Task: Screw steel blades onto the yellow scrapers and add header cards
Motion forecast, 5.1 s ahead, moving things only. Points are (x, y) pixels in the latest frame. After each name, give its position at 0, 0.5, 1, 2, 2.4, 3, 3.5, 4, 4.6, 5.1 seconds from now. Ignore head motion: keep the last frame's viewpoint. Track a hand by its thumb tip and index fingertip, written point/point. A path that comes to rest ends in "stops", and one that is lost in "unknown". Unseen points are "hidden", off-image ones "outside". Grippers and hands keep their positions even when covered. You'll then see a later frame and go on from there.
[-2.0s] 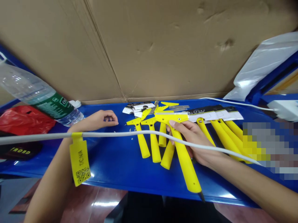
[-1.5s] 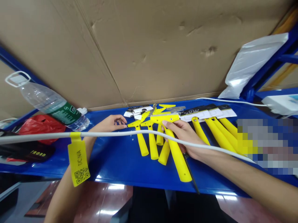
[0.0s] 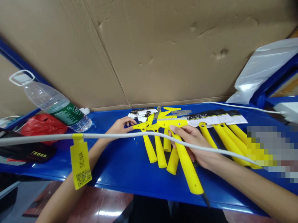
left hand: (136, 127)/(136, 125) (137, 122)/(140, 122) (139, 119)/(139, 124) (140, 129)/(140, 130) (143, 131)/(142, 131) (142, 134)/(140, 133) (126, 111)/(126, 114) (129, 114)/(128, 112) (131, 117)/(130, 113) (139, 129)/(137, 129)

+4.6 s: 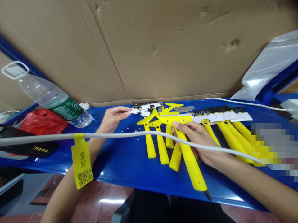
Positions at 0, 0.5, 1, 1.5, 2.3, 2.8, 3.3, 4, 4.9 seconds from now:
bunch of black and white blade wrappers: (145, 109) (145, 109) (145, 109) (149, 107) (141, 104) (142, 107) (143, 105) stops
left hand: (133, 113)/(131, 109) (141, 125)/(138, 125) (142, 123)/(143, 121) (140, 115)/(153, 111) (131, 109)/(141, 105) (139, 112)/(145, 110) (135, 110)/(146, 106) (133, 111)/(143, 112) (134, 111)/(143, 113)

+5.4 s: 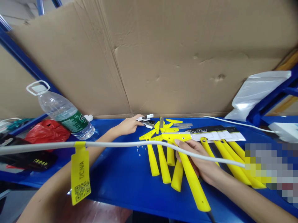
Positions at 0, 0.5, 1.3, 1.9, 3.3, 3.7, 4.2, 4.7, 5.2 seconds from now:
yellow scraper with steel blade: (188, 168) (188, 169) (188, 167) (189, 167) (190, 172) (188, 167) (184, 159) (174, 143) (154, 137)
red and black screwdriver: (198, 175) (198, 176) (199, 175) (200, 177) (202, 182) (203, 180) (202, 181) (204, 175) (207, 170)
bunch of black and white blade wrappers: (146, 120) (145, 121) (145, 120) (144, 122) hidden (138, 125) stops
left hand: (136, 125)/(145, 126) (136, 125)/(145, 126) (141, 129)/(141, 130) (137, 133)/(136, 133) (168, 147)/(166, 139) (180, 150)/(178, 131) (184, 155)/(184, 135) (178, 149)/(187, 133) (164, 137)/(163, 120)
right hand: (172, 139)/(177, 150) (173, 138)/(177, 151) (173, 138)/(179, 153) (173, 140)/(177, 150) (171, 145)/(173, 153) (175, 139)/(175, 148) (181, 136)/(182, 145) unknown

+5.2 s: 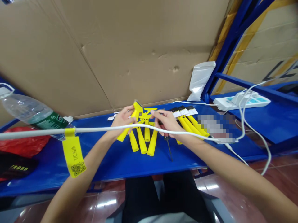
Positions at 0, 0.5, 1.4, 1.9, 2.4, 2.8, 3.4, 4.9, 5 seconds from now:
yellow scraper with steel blade: (131, 121) (100, 113) (102, 113) (103, 114) (119, 121) (120, 122) (119, 122) (122, 124) (122, 124)
red and black screwdriver: (165, 133) (137, 100) (114, 116) (119, 98) (139, 77) (138, 82) (138, 85) (136, 90) (138, 87)
left hand: (137, 119)/(137, 107) (102, 112)/(97, 98) (103, 111)/(97, 98) (105, 109)/(101, 101) (122, 116)/(121, 109) (124, 116)/(123, 111) (124, 117)/(123, 110) (127, 118)/(124, 112) (127, 119)/(124, 112)
right hand: (148, 110)/(153, 117) (133, 98)/(140, 90) (108, 121)/(114, 113) (113, 101)/(122, 92) (132, 77)/(145, 65) (131, 85)/(143, 72) (130, 88)/(141, 76) (125, 96)/(131, 88) (125, 92)/(133, 82)

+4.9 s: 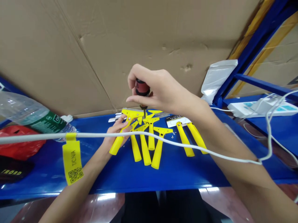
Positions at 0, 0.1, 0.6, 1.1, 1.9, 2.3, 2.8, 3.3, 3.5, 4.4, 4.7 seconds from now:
yellow scraper with steel blade: (124, 130) (124, 130) (126, 132) (126, 131) (126, 131) (126, 131) (126, 133) (126, 135) (127, 136) (124, 134) (124, 132)
right hand: (128, 101)/(137, 92) (129, 97)/(140, 85) (127, 96)/(138, 85) (126, 98)/(137, 87) (126, 98)/(137, 87) (126, 97)/(138, 86) (135, 100)/(133, 89) (130, 100)/(130, 86) (128, 99)/(132, 86) (130, 102)/(130, 80) (133, 102)/(129, 84)

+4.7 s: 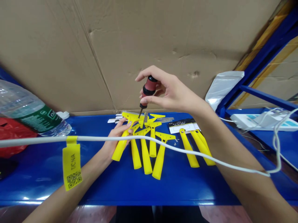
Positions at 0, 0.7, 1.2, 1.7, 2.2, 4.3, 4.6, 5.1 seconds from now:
yellow scraper with steel blade: (125, 135) (126, 136) (125, 135) (125, 135) (126, 136) (92, 116) (95, 117) (98, 117)
red and black screwdriver: (147, 94) (148, 95) (149, 94) (149, 95) (148, 95) (129, 104) (121, 124) (121, 124)
left hand: (132, 124)/(128, 118) (133, 125)/(128, 118) (132, 124)/(128, 118) (132, 125)/(128, 119) (132, 125)/(129, 119) (92, 107)/(84, 95) (97, 111)/(90, 96) (101, 110)/(95, 100)
right hand: (141, 102)/(139, 83) (142, 101)/(141, 85) (142, 102)/(141, 86) (141, 101)/(143, 86) (140, 103)/(140, 84) (121, 111)/(130, 102) (114, 131)/(120, 121) (115, 130)/(121, 121)

